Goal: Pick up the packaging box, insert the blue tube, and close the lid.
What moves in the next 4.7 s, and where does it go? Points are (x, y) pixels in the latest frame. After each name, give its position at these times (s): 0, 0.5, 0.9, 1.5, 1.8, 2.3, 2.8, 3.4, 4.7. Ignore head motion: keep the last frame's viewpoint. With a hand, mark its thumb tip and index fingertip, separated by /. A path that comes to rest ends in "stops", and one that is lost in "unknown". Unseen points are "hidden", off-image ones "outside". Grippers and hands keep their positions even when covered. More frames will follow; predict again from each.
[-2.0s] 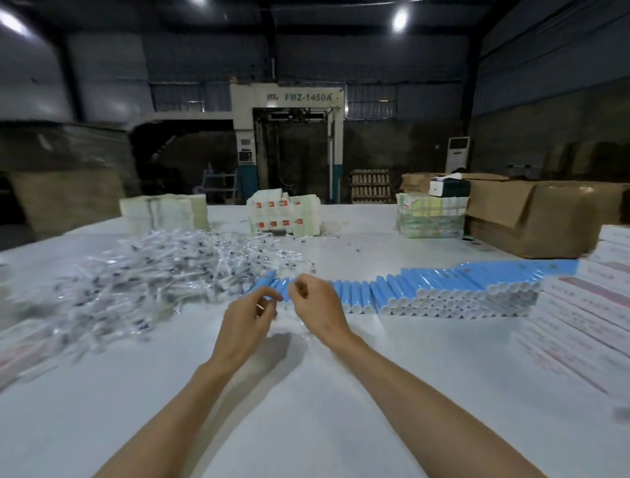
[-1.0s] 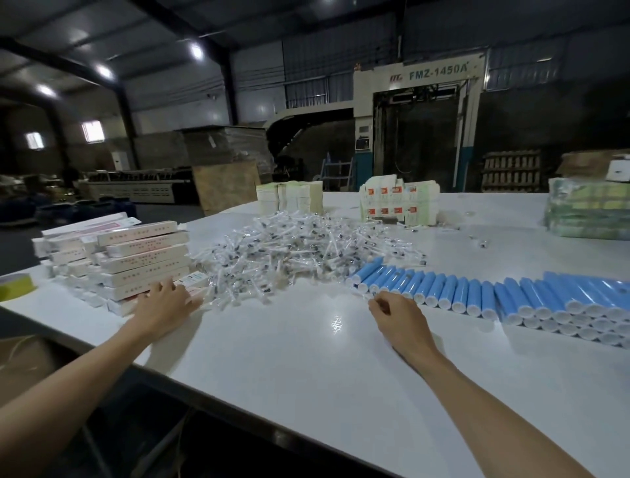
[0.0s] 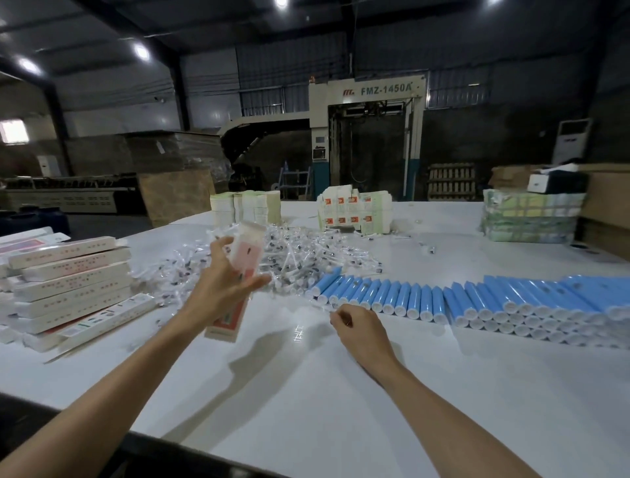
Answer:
pink and white toothbrush box: (236, 284) (320, 303) (301, 300) (311, 316) (319, 323) (352, 331) (357, 330) (357, 326) (349, 330)
blue tube: hidden hidden hidden (436, 313) (446, 291) (373, 221) (385, 243) (379, 256) hidden
left hand: (267, 277)/(239, 246) (334, 285)/(323, 276) (330, 280)/(313, 267) (348, 292)/(323, 250) (355, 298)/(329, 262) (385, 309)/(356, 269) (385, 307)/(356, 265) (380, 306)/(349, 260) (363, 294)/(356, 274)
right hand: (334, 315)/(337, 331) (382, 288)/(379, 299) (444, 295)/(438, 295) (445, 322)/(444, 317) (450, 296)/(454, 302) (363, 222)/(372, 223) (378, 255)/(378, 255) (369, 258)/(375, 225) (379, 260)/(376, 256)

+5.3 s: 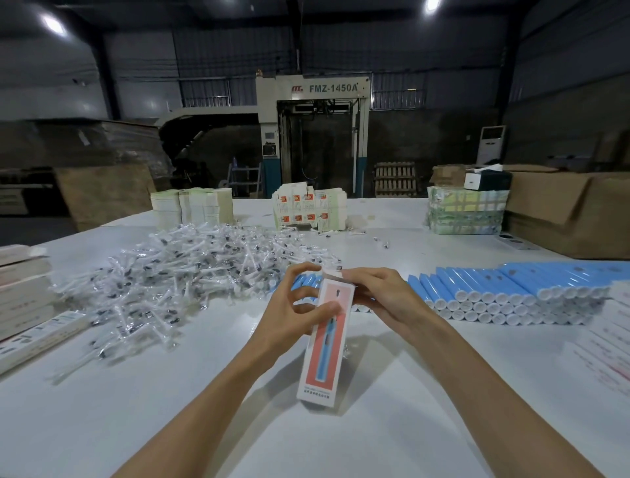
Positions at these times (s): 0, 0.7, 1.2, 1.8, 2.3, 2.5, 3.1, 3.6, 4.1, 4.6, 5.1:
pink and white toothbrush box: (327, 340) (325, 340) (324, 349) (315, 354) (317, 352) (320, 353) (346, 289) outside outside outside hidden
pink and white toothbrush box: (39, 340) (39, 340) (39, 340) (39, 340) (39, 340) (39, 340) (39, 340) (39, 340) (39, 340) (39, 340) (28, 334)
left hand: (336, 299)/(315, 267) (336, 300)/(318, 270) (336, 303)/(326, 277) (325, 306)/(319, 285) (327, 302)/(320, 280) (327, 299)/(318, 285) (303, 280)/(294, 281) (315, 305)/(311, 288) (309, 311)/(311, 298) (295, 323)/(299, 316) (61, 336)/(60, 321)
right hand: (342, 273)/(332, 279) (343, 275)/(331, 281) (341, 287)/(337, 294) (333, 290)/(325, 291) (334, 291)/(329, 293) (334, 290)/(327, 293) (348, 308)/(355, 265) outside outside (353, 300)/(346, 297) (322, 314)/(313, 317)

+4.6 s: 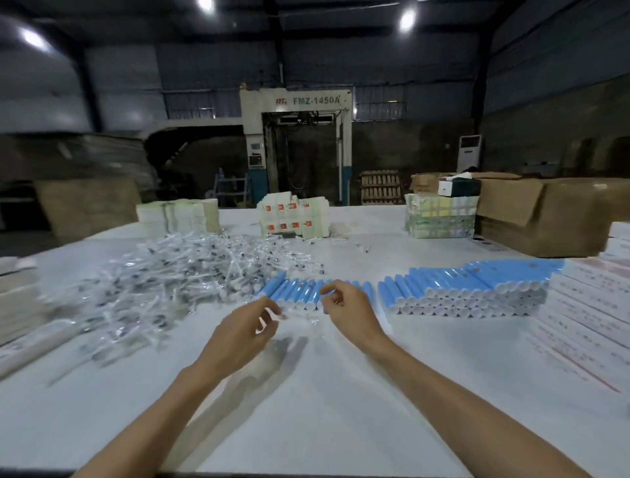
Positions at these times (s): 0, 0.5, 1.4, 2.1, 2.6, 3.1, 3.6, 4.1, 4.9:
pink and white toothbrush box: (34, 345) (23, 338) (10, 330) (245, 306) (289, 289) (250, 273) (213, 280) (238, 292) (232, 301)
blue tube: hidden hidden hidden hidden hidden hidden (360, 291) (295, 208) hidden
left hand: (275, 321)/(278, 315) (51, 342)/(50, 328) (28, 331)/outside (257, 287)/(242, 292) (268, 289)/(282, 300) (277, 282)/(259, 268) (276, 292)/(246, 254) (294, 305)/(261, 275) (288, 304)/(256, 271)
right hand: (327, 298)/(320, 296) (301, 314)/(292, 316) (298, 313)/(289, 313) (253, 333)/(250, 282) (292, 280)/(280, 287) (367, 284)/(364, 288) (362, 293)/(364, 291) (281, 211)/(290, 208) (281, 256)/(290, 274)

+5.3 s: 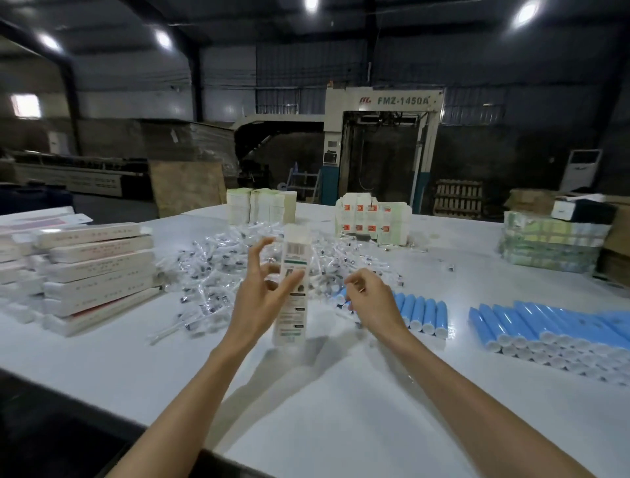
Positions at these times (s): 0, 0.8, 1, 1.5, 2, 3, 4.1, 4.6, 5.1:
pink and white toothbrush box: (292, 291) (230, 300) (250, 299) (390, 308) (424, 336) (420, 338) (420, 355) (426, 374) (421, 375)
brush head in clear wrapper: hidden hidden (314, 284) (461, 294) (473, 243) hidden hidden hidden hidden
left hand: (301, 269)/(275, 240) (234, 276)/(201, 245) (253, 277)/(219, 239) (397, 285)/(374, 252) (437, 317)/(408, 273) (434, 316)/(398, 274) (425, 320)/(417, 290) (436, 332)/(426, 298) (437, 333)/(421, 301)
right hand: (350, 285)/(345, 287) (263, 321)/(255, 287) (324, 312)/(306, 268) (455, 303)/(455, 295) (467, 242)/(498, 214) (428, 290)/(431, 261) (433, 305)/(432, 288) (448, 293)/(434, 302) (448, 305)/(434, 295)

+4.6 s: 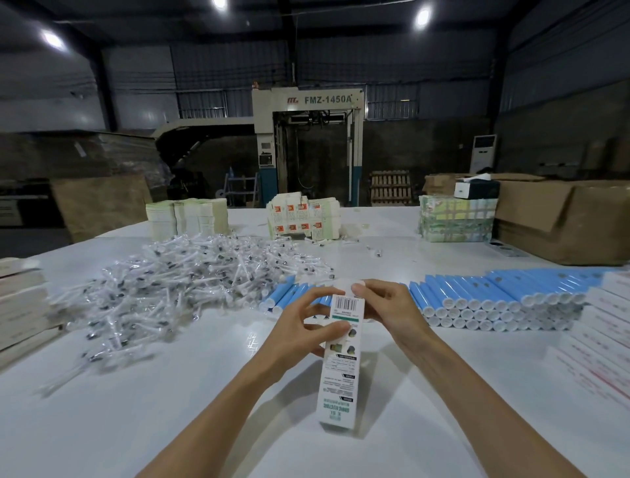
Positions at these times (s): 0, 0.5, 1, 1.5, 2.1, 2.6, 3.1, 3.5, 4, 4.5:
pink and white toothbrush box: (342, 361) (338, 363) (335, 357) (338, 359) (337, 360) (330, 321) (445, 277) outside outside outside
left hand: (346, 320)/(337, 289) (346, 321)/(334, 292) (343, 318)/(326, 288) (344, 322)/(333, 283) (341, 317)/(329, 294) (314, 294)/(296, 281) (345, 333)/(343, 305) (342, 343)/(355, 329) (336, 341)/(351, 331) (339, 326)/(346, 320)
right hand: (355, 281)/(344, 292) (357, 292)/(343, 285) (350, 288)/(338, 288) (350, 290)/(340, 294) (343, 299)/(334, 292) (342, 300)/(318, 312) (453, 282)/(445, 277) outside outside (404, 291)/(397, 291)

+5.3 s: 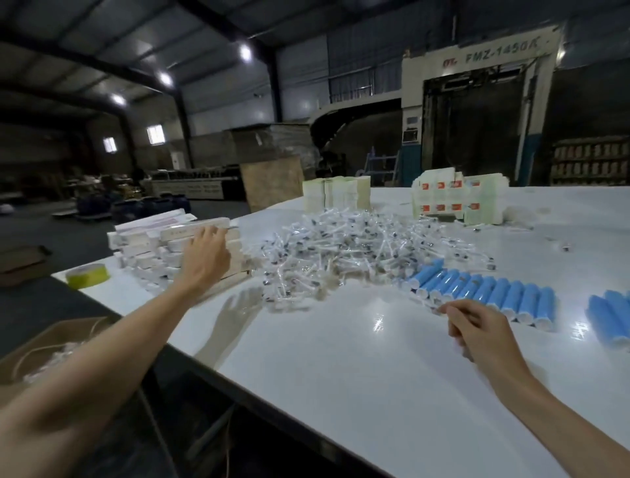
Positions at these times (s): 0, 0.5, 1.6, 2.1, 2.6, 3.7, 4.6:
pink and white toothbrush box: (192, 231) (195, 228) (264, 213) (422, 287) (449, 297) (453, 306) (472, 325)
blue tube: (605, 321) (605, 321) (605, 321) (605, 321) (605, 321) (562, 294) (517, 222)
left hand: (221, 251)/(221, 235) (196, 224)/(181, 229) (274, 231)/(262, 198) (422, 260)/(405, 229) (442, 270)/(417, 256) (445, 271)/(430, 248) (474, 287)/(461, 256)
right hand: (449, 308)/(439, 311) (448, 309)/(439, 310) (453, 310)/(441, 313) (461, 312)/(449, 314) (471, 294)/(457, 302) (569, 306)/(573, 303) (493, 234)/(505, 222)

